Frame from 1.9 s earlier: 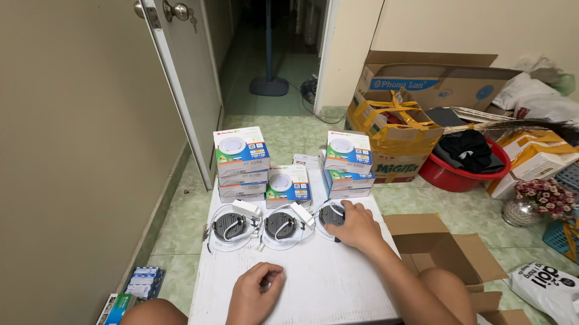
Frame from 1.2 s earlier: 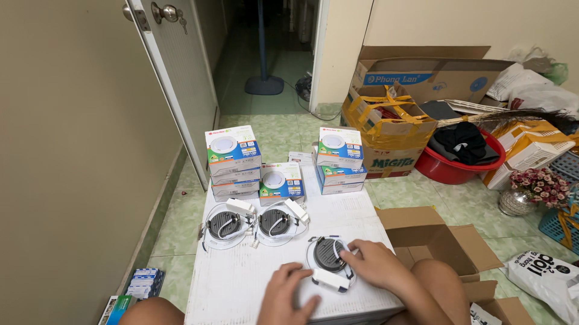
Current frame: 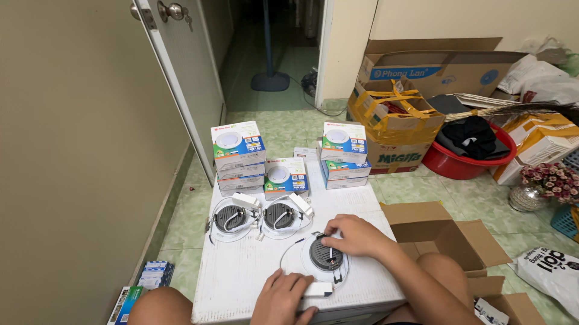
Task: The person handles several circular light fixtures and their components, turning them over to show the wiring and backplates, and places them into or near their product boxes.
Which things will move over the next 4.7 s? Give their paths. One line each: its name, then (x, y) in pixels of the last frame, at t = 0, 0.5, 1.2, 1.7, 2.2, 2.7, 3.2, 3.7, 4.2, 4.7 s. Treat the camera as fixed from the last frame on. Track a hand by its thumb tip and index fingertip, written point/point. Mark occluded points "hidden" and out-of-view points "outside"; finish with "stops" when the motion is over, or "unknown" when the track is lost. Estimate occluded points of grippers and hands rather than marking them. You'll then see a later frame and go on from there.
round white LED downlight with wired driver: (326, 255) (330, 255) (365, 264) (377, 259) (332, 242) (344, 242) (349, 205) (360, 208) (362, 208) (354, 203)
left hand: (313, 311)/(312, 278) (324, 302)/(320, 284) (329, 300)/(323, 284) outside/(356, 266) (345, 270)/(324, 240) (327, 240)/(332, 231) (315, 218)/(313, 191) (324, 223)/(326, 195) (323, 224)/(334, 210) (321, 214)/(321, 193)
right hand: (322, 241)/(326, 238) (333, 235)/(320, 237) (381, 267)/(389, 261) (372, 279)/(397, 283) (345, 297)/(346, 259) (364, 244)/(364, 221) (376, 213)/(373, 193) (385, 216)/(389, 191) (384, 221)/(390, 202) (390, 206)/(379, 186)

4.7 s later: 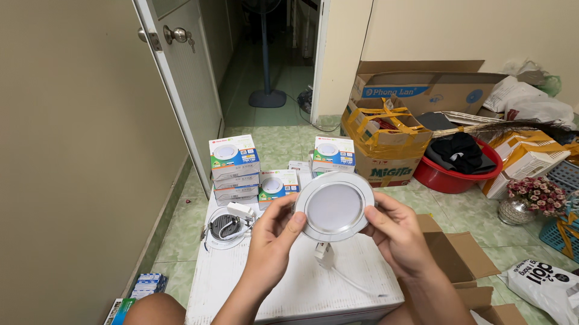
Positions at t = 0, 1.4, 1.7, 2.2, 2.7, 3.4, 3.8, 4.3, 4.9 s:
round white LED downlight with wired driver: (334, 207) (339, 199) (340, 198) (355, 209) (347, 202) (331, 202) (321, 213) (322, 215) (344, 205)
left hand: (302, 216)/(304, 197) (306, 209)/(308, 196) (311, 207)/(310, 193) (351, 217)/(350, 203) (325, 205)/(326, 192) (306, 212)/(306, 193) (317, 217)/(304, 192) (321, 221)/(309, 197) (309, 209)/(312, 216)
right hand: (367, 210)/(357, 192) (385, 193)/(354, 182) (374, 192)/(349, 183) (350, 207)/(335, 199) (369, 200)/(340, 190) (366, 210)/(364, 194) (363, 224)/(354, 204) (362, 222)/(354, 205) (381, 205)/(368, 197)

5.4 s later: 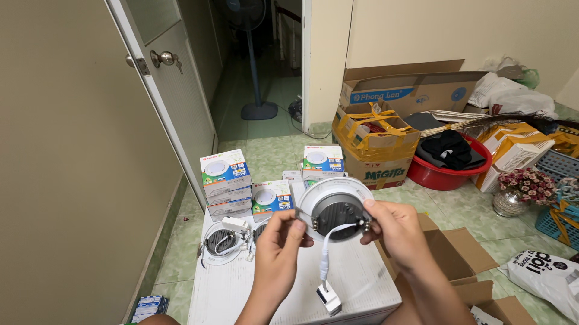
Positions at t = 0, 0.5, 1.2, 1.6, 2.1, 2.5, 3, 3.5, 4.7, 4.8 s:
round white LED downlight with wired driver: (336, 210) (329, 210) (329, 211) (332, 213) (335, 215) (330, 213) (325, 201) (337, 207) (325, 198) (325, 197)
left hand: (300, 223)/(305, 219) (300, 221)/(299, 223) (298, 220)/(295, 222) (302, 222)/(301, 224) (304, 217)/(298, 220) (302, 217)/(295, 219) (298, 214)/(295, 211) (330, 227)/(322, 220) (297, 214)/(295, 211) (295, 214)/(294, 209)
right hand: (368, 202)/(377, 230) (369, 200)/(354, 219) (368, 203)/(354, 221) (369, 199)/(356, 215) (362, 201)/(343, 200) (363, 198)/(348, 190) (354, 208)/(347, 200) (346, 218)/(338, 213) (358, 205)/(349, 203) (359, 205)/(350, 205)

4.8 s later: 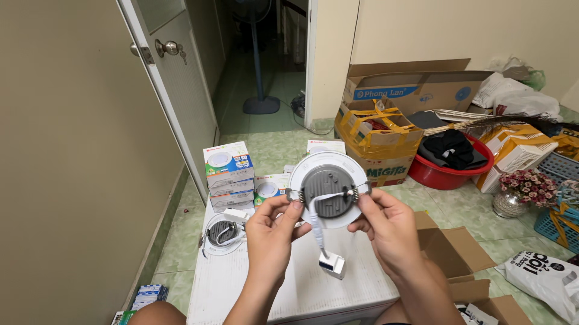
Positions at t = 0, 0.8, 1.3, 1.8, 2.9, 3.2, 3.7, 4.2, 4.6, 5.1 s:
round white LED downlight with wired driver: (328, 190) (326, 203) (325, 203) (319, 262) (314, 262) (313, 261) (311, 260) stops
left hand: (298, 205)/(297, 200) (301, 217)/(303, 210) (333, 283)/(338, 270) (321, 249)/(324, 237) (315, 250)/(321, 241) (311, 248)/(319, 239) (324, 257)/(316, 237) (294, 250)/(299, 244) (332, 269)/(319, 239) (297, 261)/(298, 246)
right hand: (362, 198)/(353, 197) (350, 215)/(350, 205) (346, 209)/(342, 209) (333, 252)/(329, 255) (316, 271)/(324, 242) (320, 261)/(326, 244) (325, 254)/(317, 250) (343, 250)/(320, 253) (343, 256)/(317, 254) (342, 249)/(319, 252)

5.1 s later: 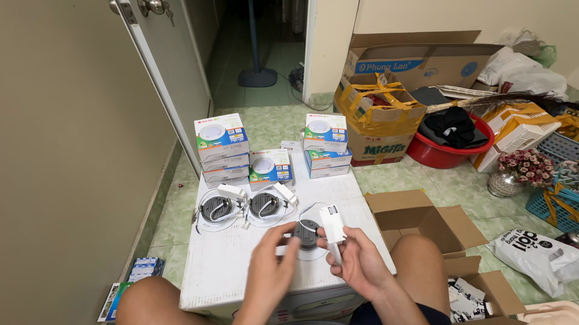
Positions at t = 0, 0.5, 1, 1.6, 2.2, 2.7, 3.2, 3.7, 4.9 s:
left hand: (296, 240)/(297, 225) (314, 238)/(311, 224) (318, 233)/(318, 224) (317, 235)/(319, 227) (317, 233)/(309, 245) (316, 234)/(319, 233) (304, 237)/(315, 223) (309, 232)/(312, 235) (294, 236)/(293, 225)
right hand: (343, 228)/(318, 231) (324, 237)/(319, 240) (322, 245)/(326, 239) (323, 245)/(326, 236) (318, 251)/(328, 244) (317, 252)/(326, 241) (318, 260)/(311, 249) (316, 255)/(320, 226) (314, 264)/(307, 260)

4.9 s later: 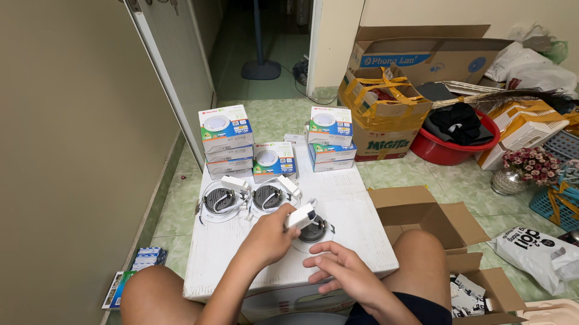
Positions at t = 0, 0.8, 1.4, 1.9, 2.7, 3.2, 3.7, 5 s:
round white LED downlight with wired driver: (312, 229) (311, 231) (307, 228) (308, 229) (307, 227) (310, 241) (313, 226) (313, 246)
left hand: (296, 230)/(296, 219) (295, 244)/(295, 230) (326, 255)/(320, 234) (318, 257)/(323, 234) (301, 257)/(292, 240) (289, 269)/(294, 250) (294, 245)/(288, 232) (319, 257)/(285, 232)
right hand: (317, 258)/(310, 254) (325, 269)/(320, 264) (324, 226)/(330, 212) (335, 221)/(327, 212) (318, 214)/(311, 209) (328, 240)/(319, 234) (322, 236)/(321, 217) (331, 258)/(323, 241)

